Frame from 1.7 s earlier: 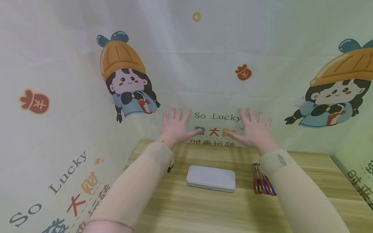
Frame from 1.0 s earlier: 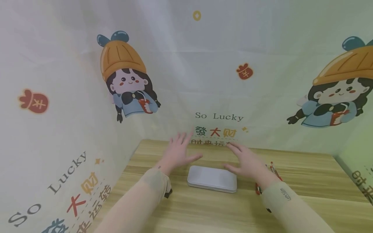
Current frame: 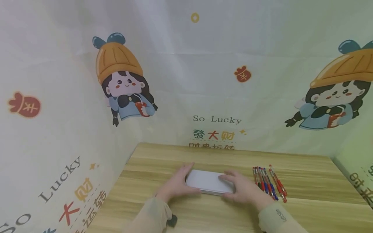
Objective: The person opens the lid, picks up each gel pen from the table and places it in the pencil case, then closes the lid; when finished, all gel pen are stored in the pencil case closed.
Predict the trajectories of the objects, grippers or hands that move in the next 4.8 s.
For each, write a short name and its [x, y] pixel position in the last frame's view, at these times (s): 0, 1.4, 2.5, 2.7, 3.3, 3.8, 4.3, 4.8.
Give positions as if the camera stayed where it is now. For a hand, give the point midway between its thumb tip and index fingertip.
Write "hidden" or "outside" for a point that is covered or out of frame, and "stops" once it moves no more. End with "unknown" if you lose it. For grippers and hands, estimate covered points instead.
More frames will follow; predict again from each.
white pencil case: [210, 183] [210, 182] [211, 180] [212, 179] [212, 176] stops
right hand: [214, 181] [214, 180] [221, 163] [221, 159] [221, 155] [227, 152] [257, 161] [271, 172]

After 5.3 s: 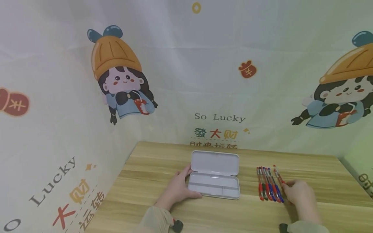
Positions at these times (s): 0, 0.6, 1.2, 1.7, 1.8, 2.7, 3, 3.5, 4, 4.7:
red gel pen: [282, 181] [277, 170] [256, 164] [236, 166] [232, 166] [216, 183] stops
right hand: [274, 179] [269, 171] [249, 165] [234, 166] [229, 167] [215, 179] [215, 181] [222, 174] [250, 166] [270, 174]

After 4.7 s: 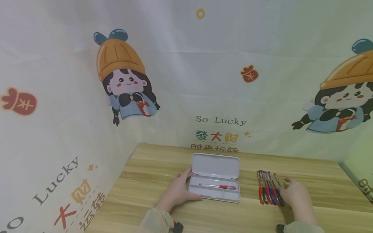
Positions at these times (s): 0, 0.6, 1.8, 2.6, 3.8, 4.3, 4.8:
red gel pen: [280, 184] [281, 186] [255, 172] [225, 179] [217, 185] stops
right hand: [271, 178] [273, 184] [245, 169] [221, 176] [214, 182] [232, 170] [249, 170]

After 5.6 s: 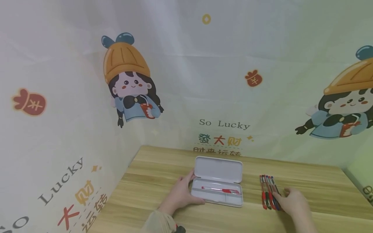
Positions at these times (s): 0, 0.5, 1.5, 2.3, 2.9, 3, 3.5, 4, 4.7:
blue gel pen: [277, 188] [279, 191] [277, 186] [250, 176] [227, 182] [225, 183] [220, 185] [218, 188] [219, 190]
right hand: [268, 187] [268, 191] [267, 185] [242, 176] [223, 181] [221, 181] [216, 184] [216, 184] [226, 178]

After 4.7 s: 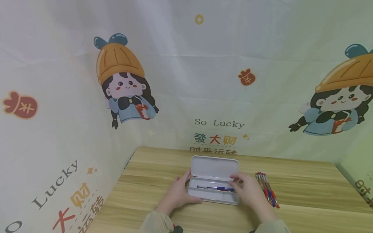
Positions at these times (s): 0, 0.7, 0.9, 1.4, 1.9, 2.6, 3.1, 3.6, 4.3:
red gel pen: [272, 191] [272, 191] [272, 191] [272, 191] [270, 186] [270, 188] [270, 188] [269, 184] [249, 174]
right hand: [222, 176] [245, 173] [250, 174] [258, 177] [261, 182] [259, 185] [260, 184] [260, 181] [240, 170]

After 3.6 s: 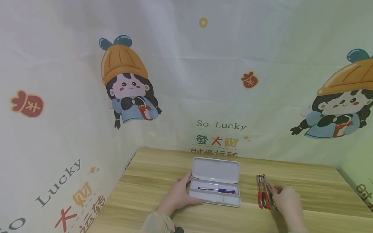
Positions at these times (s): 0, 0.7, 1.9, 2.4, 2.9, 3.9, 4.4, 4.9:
red gel pen: [271, 186] [250, 175] [212, 182] [211, 186] stops
right hand: [262, 184] [241, 172] [208, 180] [206, 181] [207, 182] [236, 175] [252, 177] [258, 184]

